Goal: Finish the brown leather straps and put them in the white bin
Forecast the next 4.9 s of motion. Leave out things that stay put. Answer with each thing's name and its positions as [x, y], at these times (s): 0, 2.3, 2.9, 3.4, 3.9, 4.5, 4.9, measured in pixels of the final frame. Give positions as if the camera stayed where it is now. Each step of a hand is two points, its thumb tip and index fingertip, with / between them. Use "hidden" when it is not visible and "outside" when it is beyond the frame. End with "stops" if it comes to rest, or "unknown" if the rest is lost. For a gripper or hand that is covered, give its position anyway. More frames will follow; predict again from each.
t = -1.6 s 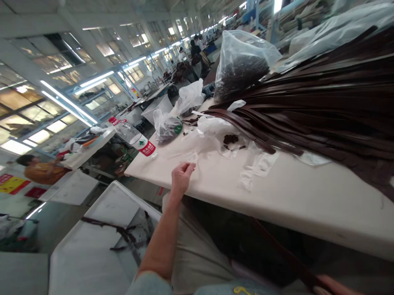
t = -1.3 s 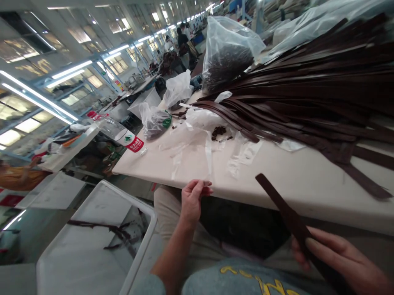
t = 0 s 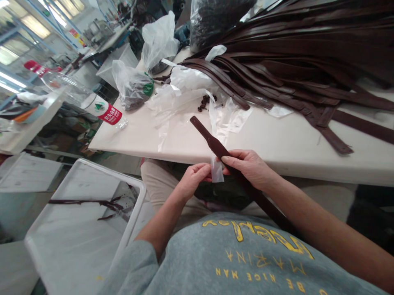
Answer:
brown leather strap: [240, 176] [256, 187] [257, 191] [253, 187] [257, 192] [251, 184] [255, 183]
clear plastic sleeve: [216, 166] [250, 181] [252, 185] [245, 180] [249, 182] [242, 177] [244, 175]
left hand: [208, 165]/[216, 171] [244, 168]/[246, 168] [235, 164]/[237, 166] [228, 159]/[230, 159] [235, 162]/[234, 163] [237, 162]/[241, 164] [230, 159]/[231, 152]

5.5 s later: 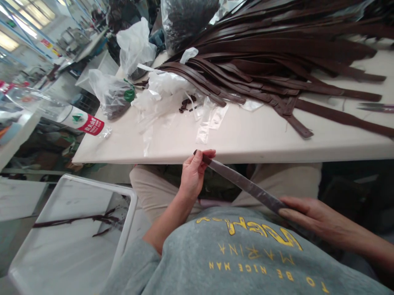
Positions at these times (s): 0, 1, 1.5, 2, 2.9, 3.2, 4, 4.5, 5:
brown leather strap: [252, 190] [247, 181] [242, 176] [239, 179] [253, 177] [269, 169] [258, 167] [251, 168] [247, 172]
clear plastic sleeve: [249, 188] [281, 193] [302, 196] hidden hidden hidden hidden [319, 198] [318, 199]
small brown leather loop: hidden hidden hidden hidden [181, 106] [201, 121] [233, 157] [226, 159] [222, 162]
left hand: [201, 150]/[211, 153] [219, 163]/[215, 153] [230, 167]/[224, 158] [226, 173]/[224, 157] [178, 110]/[181, 110] [200, 124]/[201, 119] [234, 163]/[230, 154] [226, 161]/[224, 155] [224, 165]/[222, 158]
right hand: [270, 204]/[266, 205] [243, 184]/[241, 184] [233, 173]/[230, 170] [235, 173]/[231, 175] [243, 173]/[242, 175] [257, 162]/[253, 166] [246, 160]/[244, 165] [240, 165]/[237, 163] [239, 168]/[238, 169]

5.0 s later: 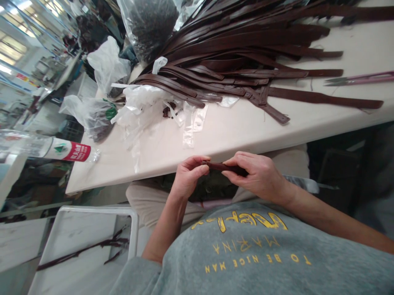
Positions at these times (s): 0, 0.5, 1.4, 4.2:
brown leather strap: [234, 170] [232, 172] [222, 176] hidden
small brown leather loop: [209, 165] [221, 169] [226, 178] hidden
left hand: [210, 167]/[209, 160] [218, 172]/[217, 166] [222, 182]/[222, 174] [83, 185]/[76, 181]
right hand: [226, 168]/[225, 168] [225, 173]/[223, 170] [226, 185]/[228, 189] [207, 113]/[205, 115]

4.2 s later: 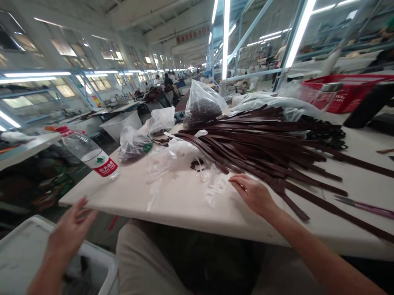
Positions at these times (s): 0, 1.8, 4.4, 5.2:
brown leather strap with loose thread: [240, 184] [274, 278] [196, 252] [210, 246]
pink thread snips: [366, 206] [366, 206] hidden [231, 233]
left hand: [105, 203]/[97, 196] [264, 281]/[265, 275] [202, 226]/[194, 207] [217, 226]/[202, 203]
right hand: [234, 183]/[230, 183] [274, 278]/[259, 276] unknown

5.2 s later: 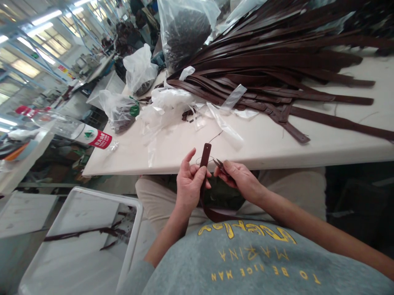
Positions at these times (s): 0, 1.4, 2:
right hand: [222, 161]/[215, 178] [220, 164]/[220, 179] [221, 166]/[223, 181]

